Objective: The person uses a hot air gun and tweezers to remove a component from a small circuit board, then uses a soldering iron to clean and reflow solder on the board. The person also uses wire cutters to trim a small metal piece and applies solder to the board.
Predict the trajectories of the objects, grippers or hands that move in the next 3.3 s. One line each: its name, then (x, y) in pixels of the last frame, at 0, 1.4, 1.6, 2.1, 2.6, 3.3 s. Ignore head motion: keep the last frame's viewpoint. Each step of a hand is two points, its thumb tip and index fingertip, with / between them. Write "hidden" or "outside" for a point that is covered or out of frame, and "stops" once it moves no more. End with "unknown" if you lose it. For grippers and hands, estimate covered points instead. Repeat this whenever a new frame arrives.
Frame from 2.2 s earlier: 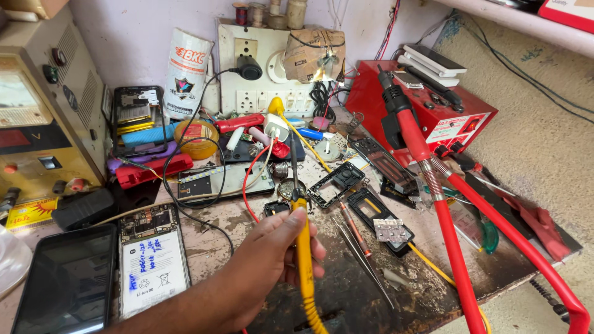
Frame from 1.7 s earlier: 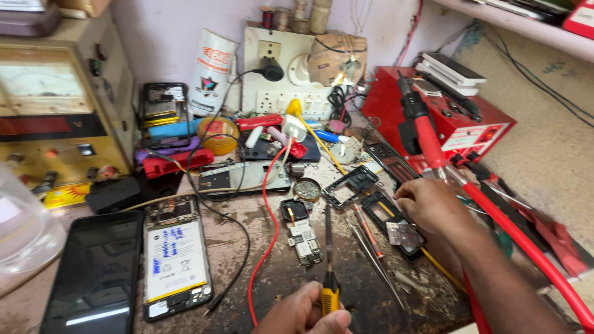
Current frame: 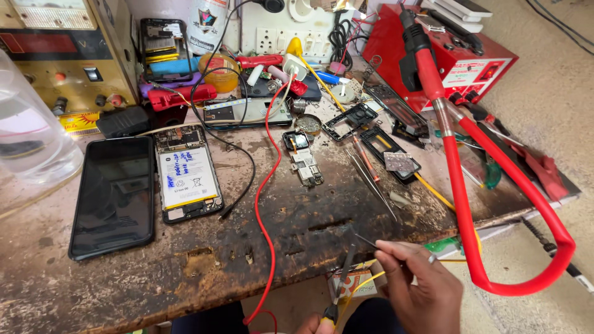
flat metal file: (369, 243) (377, 248) (369, 264) (369, 252) (363, 263) (368, 261)
left hand: (326, 310)/(335, 321) (324, 316)/(336, 330) (323, 314)/(335, 327) (323, 314)/(333, 327) (325, 318)/(331, 332) (329, 329)/(320, 328)
right hand: (383, 252)/(386, 241) (385, 264)/(389, 257) (382, 269)/(384, 259) (382, 271)/(382, 266) (378, 275)/(380, 273) (385, 273)/(385, 268)

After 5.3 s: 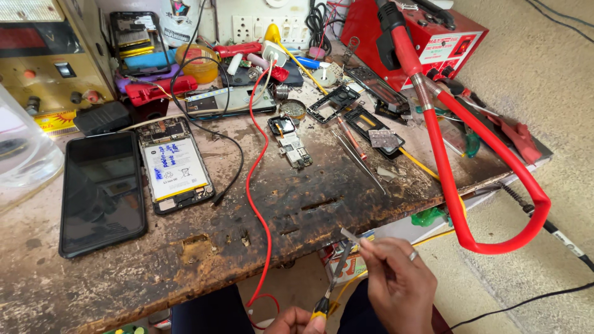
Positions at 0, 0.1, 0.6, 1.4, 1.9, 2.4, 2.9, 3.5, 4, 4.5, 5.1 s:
left hand: (317, 317)/(312, 322) (317, 318)/(311, 322) (320, 319)/(308, 319) (314, 315)/(308, 323) (322, 323)/(314, 323) (315, 314)/(314, 323) (320, 323)/(310, 320) (315, 312)/(322, 322) (314, 318)/(326, 327) stops

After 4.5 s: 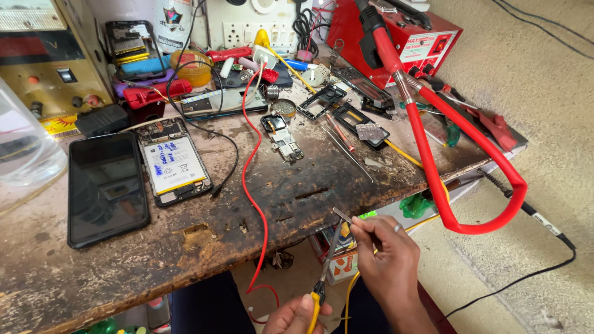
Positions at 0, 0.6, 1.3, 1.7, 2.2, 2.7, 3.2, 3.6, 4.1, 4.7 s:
flat metal file: (345, 217) (345, 218) (342, 226) (345, 216) (343, 227) (348, 223) (342, 234) (347, 231) (345, 236) (350, 226)
left hand: (309, 301)/(323, 315) (306, 298)/(321, 312) (312, 301)/(324, 312) (321, 309)/(321, 309) (318, 307)/(324, 310) stops
right hand: (354, 229)/(357, 223) (355, 229)/(357, 224) (352, 237)/(355, 233) (354, 230)/(356, 227) (354, 233)/(356, 230) (356, 236)/(359, 233) (355, 241)/(356, 239) stops

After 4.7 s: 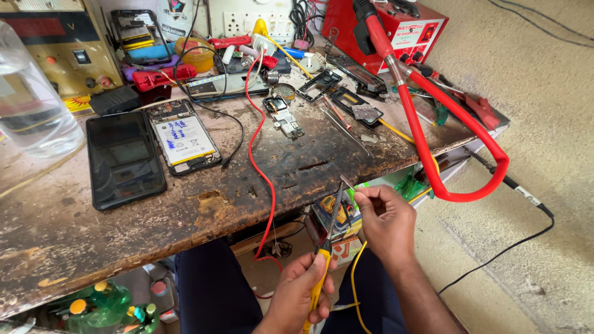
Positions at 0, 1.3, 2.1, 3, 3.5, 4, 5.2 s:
yellow soldering iron: (322, 258) (317, 256) (310, 251) (309, 252) (310, 252) stops
flat metal file: (350, 185) (347, 186) (348, 182) (356, 173) (345, 187) (349, 186) (357, 165)
left hand: (320, 258)/(332, 267) (322, 260)/(333, 259) (315, 256)/(322, 243) (317, 256)/(321, 241) (317, 256)/(321, 242) (317, 254)/(321, 241) (319, 256)/(327, 245)
right hand: (356, 198)/(357, 196) (359, 196)/(361, 193) (357, 189)/(359, 185) (363, 183)/(364, 178) (356, 195)/(356, 187) (356, 192)/(355, 185) (366, 174)/(364, 163)

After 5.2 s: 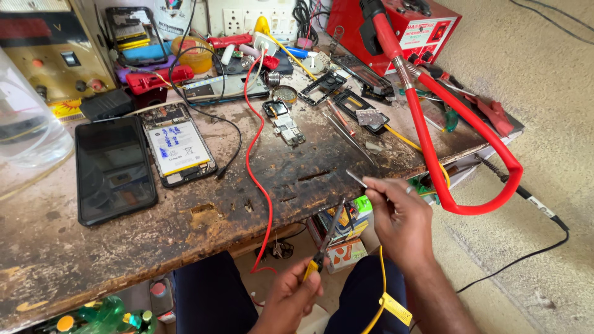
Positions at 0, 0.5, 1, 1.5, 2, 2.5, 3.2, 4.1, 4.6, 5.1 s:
yellow soldering iron: (312, 269) (320, 258) (313, 239) (316, 253) (313, 253) (315, 252) stops
flat metal file: (358, 180) (340, 157) (339, 134) (348, 143) stops
thin shiny metal strip: hidden hidden hidden (362, 191) (350, 197) (351, 195) (350, 193) (353, 189) (353, 191) (344, 189)
left hand: (317, 276)/(326, 262) (325, 263)/(338, 246) (320, 243)/(327, 235) (320, 256)/(325, 249) (320, 251)/(325, 247) (323, 252)/(325, 244) stops
right hand: (368, 191)/(366, 180) (355, 157)/(348, 148) (363, 147)/(366, 147) (375, 187)/(369, 185) (364, 188)/(362, 188) stops

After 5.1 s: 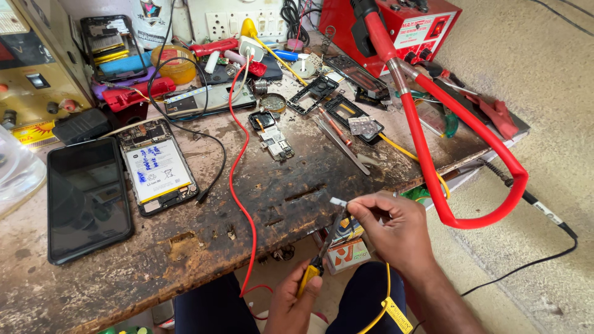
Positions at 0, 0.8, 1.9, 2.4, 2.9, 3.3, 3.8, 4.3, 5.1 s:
yellow soldering iron: (311, 274) (312, 277) (333, 203) (336, 143) (359, 100) (360, 99) (350, 89) (319, 32) (318, 49)
thin shiny metal strip: (341, 203) (346, 205) (341, 170) stops
small solder wire spool: (260, 86) (260, 86) (260, 86) (260, 86) (262, 84) (263, 83) (265, 80) (267, 34) (280, 58)
left hand: (320, 278)/(322, 262) (321, 279)/(322, 262) (334, 204)/(343, 196) (336, 125)/(342, 143) (260, 76)/(257, 62) (249, 75)/(253, 70) (252, 82)/(261, 74) (274, 38)/(271, 30) (288, 53)/(281, 51)
right hand: (355, 210)/(354, 207) (356, 212)/(355, 210) (394, 215)/(409, 195) (341, 167)/(358, 135) (358, 109)/(366, 95) (362, 106)/(368, 95) (352, 95)/(355, 83) (291, 52)/(306, 27) (295, 64)/(309, 43)

